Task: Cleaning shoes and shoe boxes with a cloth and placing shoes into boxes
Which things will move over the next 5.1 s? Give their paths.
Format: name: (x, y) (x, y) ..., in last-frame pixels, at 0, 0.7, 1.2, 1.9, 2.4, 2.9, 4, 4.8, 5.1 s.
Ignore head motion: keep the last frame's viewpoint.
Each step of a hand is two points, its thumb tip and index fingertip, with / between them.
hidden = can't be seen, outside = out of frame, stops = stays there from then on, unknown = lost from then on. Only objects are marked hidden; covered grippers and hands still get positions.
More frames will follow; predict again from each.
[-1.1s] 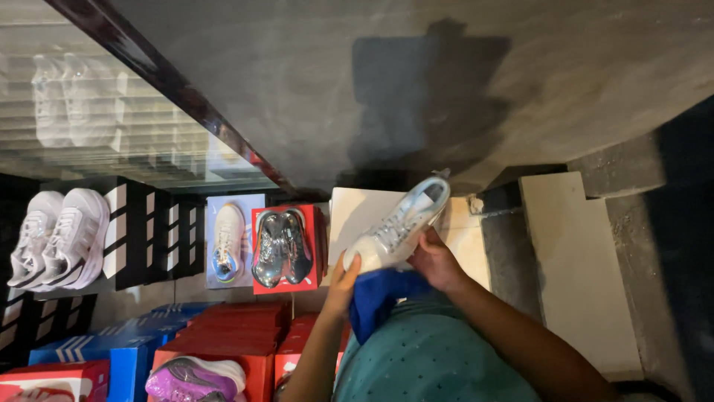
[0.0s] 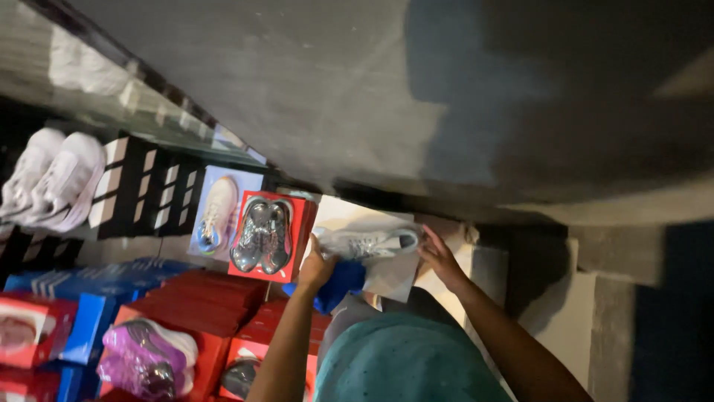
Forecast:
white and pale blue sneaker: (366, 242) (399, 248) (459, 236) (577, 233) (642, 190) (642, 190) (609, 205) (652, 261) (652, 261)
plain white shoe box: (366, 252) (399, 246) (482, 211) (587, 221) (645, 183) (635, 194) (612, 203) stops
blue cloth: (337, 284) (340, 286) (362, 257) (486, 209) (509, 185) (506, 190) (511, 163) (476, 199) (452, 217)
left hand: (336, 255)/(310, 236) (341, 245)/(336, 246) (389, 215)/(385, 213) (530, 193)/(524, 191) (542, 164)/(535, 166) (537, 175)/(538, 172) (554, 182)/(564, 163) (466, 193)/(477, 190) (399, 199)/(393, 194)
right hand: (418, 246)/(425, 225) (433, 233)/(441, 236) (523, 251)/(523, 269) (594, 297)/(585, 323) (564, 249)/(600, 266) (581, 255)/(607, 265) (617, 248)/(670, 262) (477, 183)/(470, 192) (450, 208)/(451, 207)

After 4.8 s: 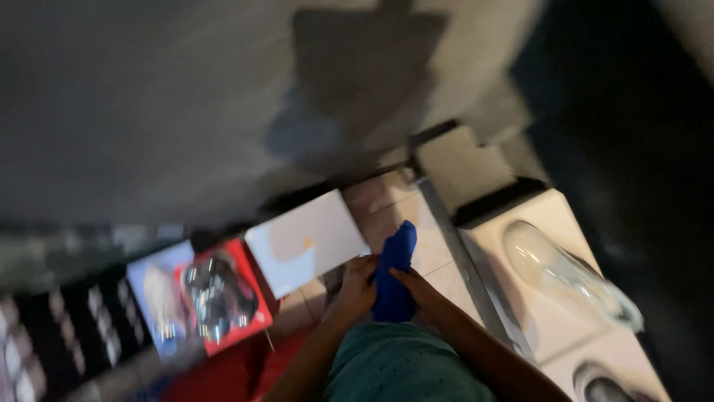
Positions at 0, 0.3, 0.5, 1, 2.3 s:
blue cloth: (394, 274) (379, 272) (357, 219) (370, 231) outside
white shoe box with gold Jordan logo: (308, 242) (308, 242) (291, 225) (305, 230) outside
left hand: (381, 269)/(391, 260) (316, 281)/(308, 275) (259, 247)/(231, 250) (268, 237)/(247, 236) outside
right hand: (388, 267)/(386, 258) (372, 267)/(374, 257) (347, 218)/(355, 208) (366, 208)/(375, 205) outside

